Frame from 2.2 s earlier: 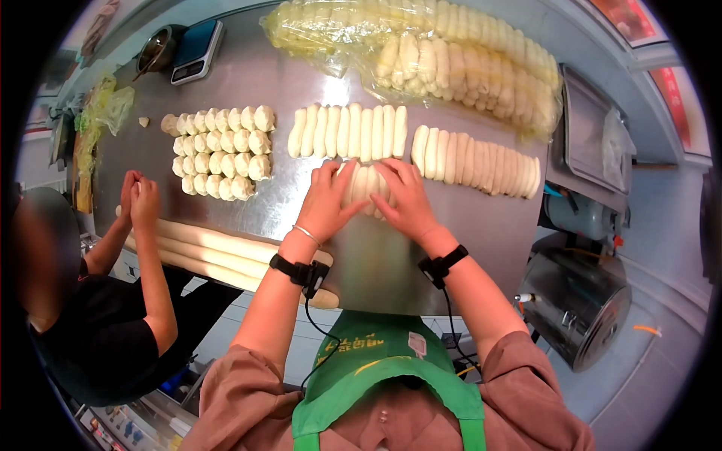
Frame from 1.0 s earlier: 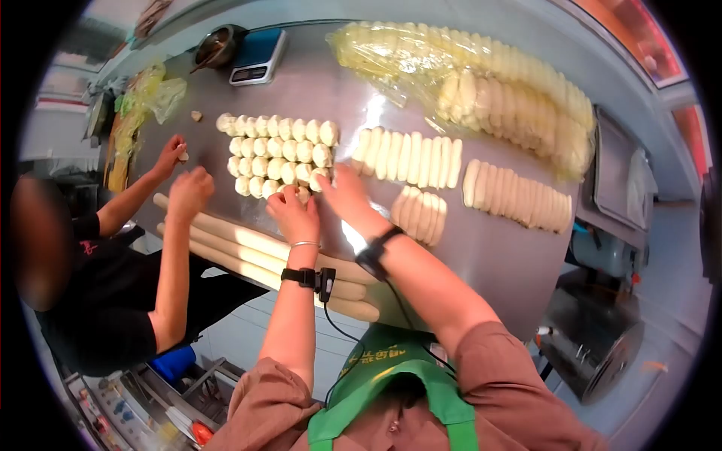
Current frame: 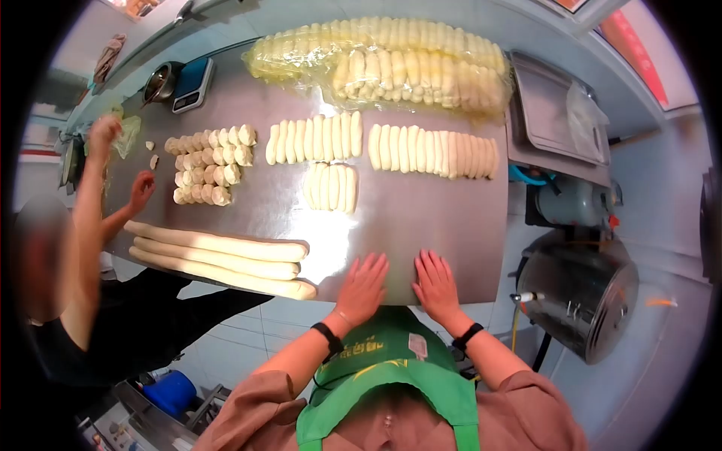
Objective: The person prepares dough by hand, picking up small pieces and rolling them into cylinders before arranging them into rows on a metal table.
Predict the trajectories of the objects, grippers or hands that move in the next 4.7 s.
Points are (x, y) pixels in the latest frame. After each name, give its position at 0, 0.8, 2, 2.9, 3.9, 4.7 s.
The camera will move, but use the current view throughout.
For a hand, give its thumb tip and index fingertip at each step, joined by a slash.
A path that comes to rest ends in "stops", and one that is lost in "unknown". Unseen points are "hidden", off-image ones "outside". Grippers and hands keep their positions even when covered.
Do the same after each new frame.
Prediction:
small dough piece: (302, 235) (376, 269) (304, 179) hidden hidden (302, 187)
small dough piece: (338, 222) (424, 270) (359, 191) hidden hidden (361, 189)
small dough piece: hidden hidden (242, 153) (228, 152) (330, 254) hidden
left hand: (380, 280)/(387, 259) (390, 272)/(392, 250) (308, 183)/(295, 169) (251, 156)/(240, 147) (311, 228)/(330, 236) (418, 227)/(410, 198)
right hand: (416, 282)/(418, 259) (413, 274)/(412, 255) (360, 199)/(376, 176) (241, 130)/(252, 124) (245, 140)/(245, 128) (424, 212)/(434, 186)

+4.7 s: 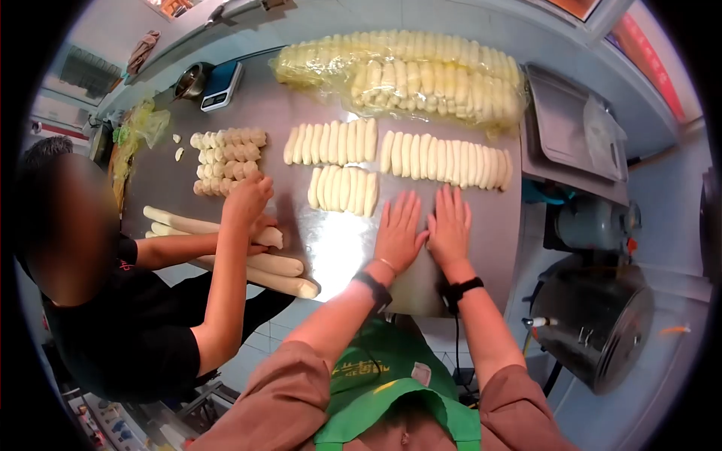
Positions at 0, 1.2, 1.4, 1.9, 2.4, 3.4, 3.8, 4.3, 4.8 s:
small dough piece: hidden (392, 276) (343, 214) (306, 179) (310, 177) (308, 184) stops
small dough piece: hidden (437, 288) (422, 251) (383, 197) stops
small dough piece: hidden hidden hidden hidden (254, 183) (262, 189) (334, 210) (373, 229) (407, 245)
small dough piece: hidden hidden hidden hidden (259, 164) (263, 167) (395, 203) (426, 226) (450, 244)
left hand: (425, 233)/(418, 203) (397, 284)/(404, 266) (339, 224)/(332, 205) (301, 180)/(297, 168) (307, 181)/(303, 165) (267, 192)/(257, 183) (324, 194)/(337, 190) (422, 238)/(417, 207) (423, 231)/(423, 200)
right hand: (432, 219)/(443, 193) (436, 291)/(435, 274) (420, 246)/(425, 240) (382, 201)/(393, 180) (379, 195)/(392, 174) (256, 167)/(264, 160) (387, 183)/(388, 183) (434, 226)/(446, 203) (441, 220)/(453, 198)

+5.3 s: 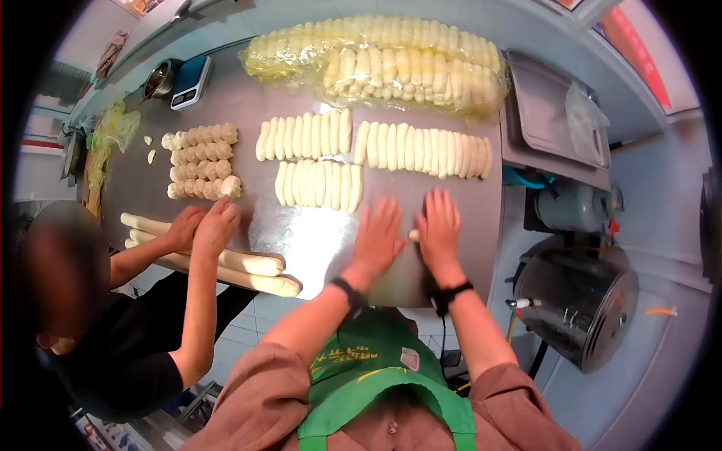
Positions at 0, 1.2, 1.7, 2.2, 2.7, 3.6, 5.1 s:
small dough piece: (429, 236) (359, 186) (364, 190) stops
small dough piece: hidden (216, 202) (223, 204) (332, 236) hidden hidden (266, 181)
small dough piece: hidden (222, 182) (233, 187) (411, 231) (414, 233) (417, 237) (374, 189)
left hand: (402, 241)/(401, 211) (264, 192)/(248, 174) (238, 206)/(224, 195) (332, 242)/(328, 222) (390, 266)/(389, 234) (389, 245)/(388, 216) (257, 193)/(246, 178)
right hand: (419, 217)/(428, 194) (329, 188)/(336, 164) (230, 185)/(241, 178) (404, 230)/(407, 216) (406, 246)/(414, 219) (407, 224)/(413, 201) (318, 183)/(321, 167)

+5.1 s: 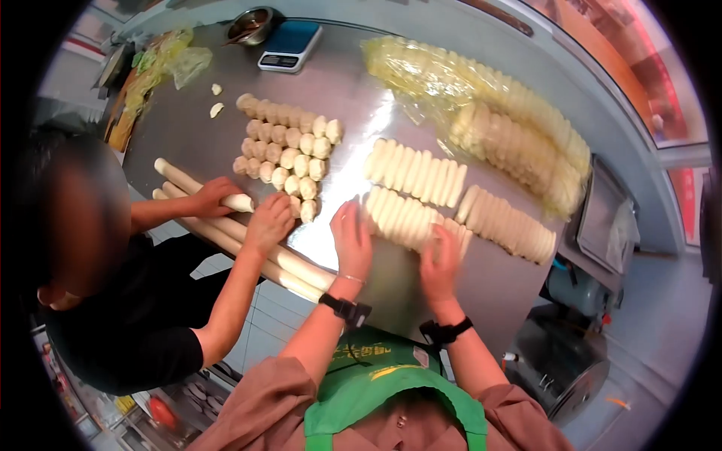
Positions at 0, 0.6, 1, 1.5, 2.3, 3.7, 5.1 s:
small dough piece: (308, 211) (298, 211) (428, 288) (443, 290) (463, 293) (448, 299) (372, 153)
small dough piece: hidden (317, 212) (460, 285) hidden hidden (450, 303) (381, 160)
left hand: (363, 220)/(356, 200) (296, 206)/(292, 210) (424, 293)/(431, 268) (465, 306)/(476, 281) (465, 302)/(481, 279) (449, 309)/(448, 287) (371, 147)/(368, 127)
right hand: (433, 238)/(441, 224) (314, 216)/(318, 210) (452, 285)/(460, 275) (478, 287)/(498, 270) (478, 288)/(493, 273) (467, 299)/(466, 290) (479, 278)/(484, 266)

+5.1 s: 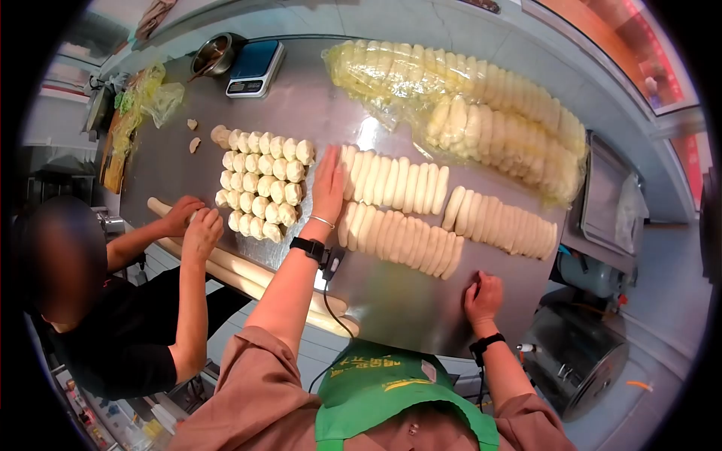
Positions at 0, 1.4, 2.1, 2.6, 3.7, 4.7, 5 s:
small dough piece: hidden (291, 234) hidden hidden (417, 327) (432, 313) (405, 295)
small dough piece: hidden hidden (473, 295) hidden (460, 337) (438, 314) (412, 292)
left hand: (342, 164)/(337, 143) (291, 235)/(285, 224) (407, 304)/(404, 292) (455, 313)/(463, 288) (420, 335)/(431, 322) (439, 323)/(430, 302) (412, 299)/(407, 283)
right hand: (476, 282)/(480, 270) (302, 208)/(316, 205) (451, 304)/(452, 287) (463, 303)/(475, 283) (454, 342)/(463, 327) (445, 317)/(442, 310) (476, 282)/(478, 273)

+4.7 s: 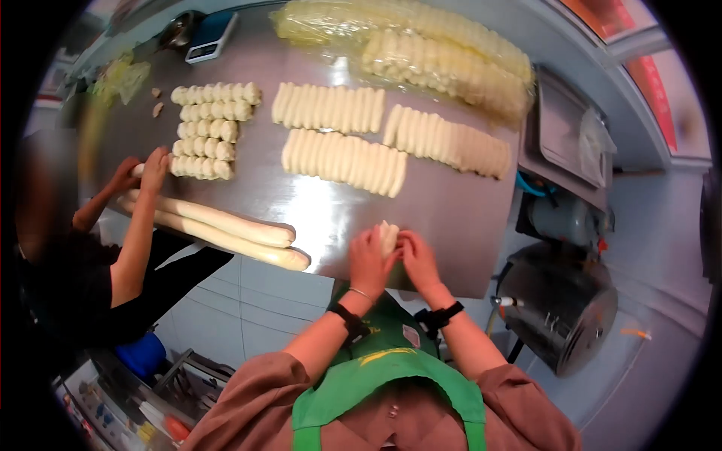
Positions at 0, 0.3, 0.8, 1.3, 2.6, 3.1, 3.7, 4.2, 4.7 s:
small dough piece: (384, 237) (353, 218) (266, 98) (266, 97) (260, 104) stops
small dough piece: (391, 239) (360, 215) (274, 98) (275, 98) (269, 104) stops
small dough piece: hidden hidden hidden (236, 87) (246, 91) (298, 162) hidden hidden (395, 221)
small dough piece: (253, 92) (253, 92) (253, 92) (253, 92) (304, 125) (370, 190) (417, 217) (446, 234) (452, 228)
left hand: (393, 247)/(379, 222) (358, 217)/(353, 206) (272, 97)/(259, 79) (270, 101)/(265, 84) (249, 98)/(246, 88) (290, 142)/(305, 144) (426, 239)/(426, 207) (427, 237)/(431, 205) (430, 219)/(434, 188)
right hand: (398, 241)/(395, 234) (427, 201)/(427, 191) (426, 208)/(428, 192) (424, 206)/(426, 191) (293, 118)/(299, 105) (366, 176)/(358, 172) (433, 214)/(451, 193) (441, 211)/(458, 188) (446, 202)/(463, 183)

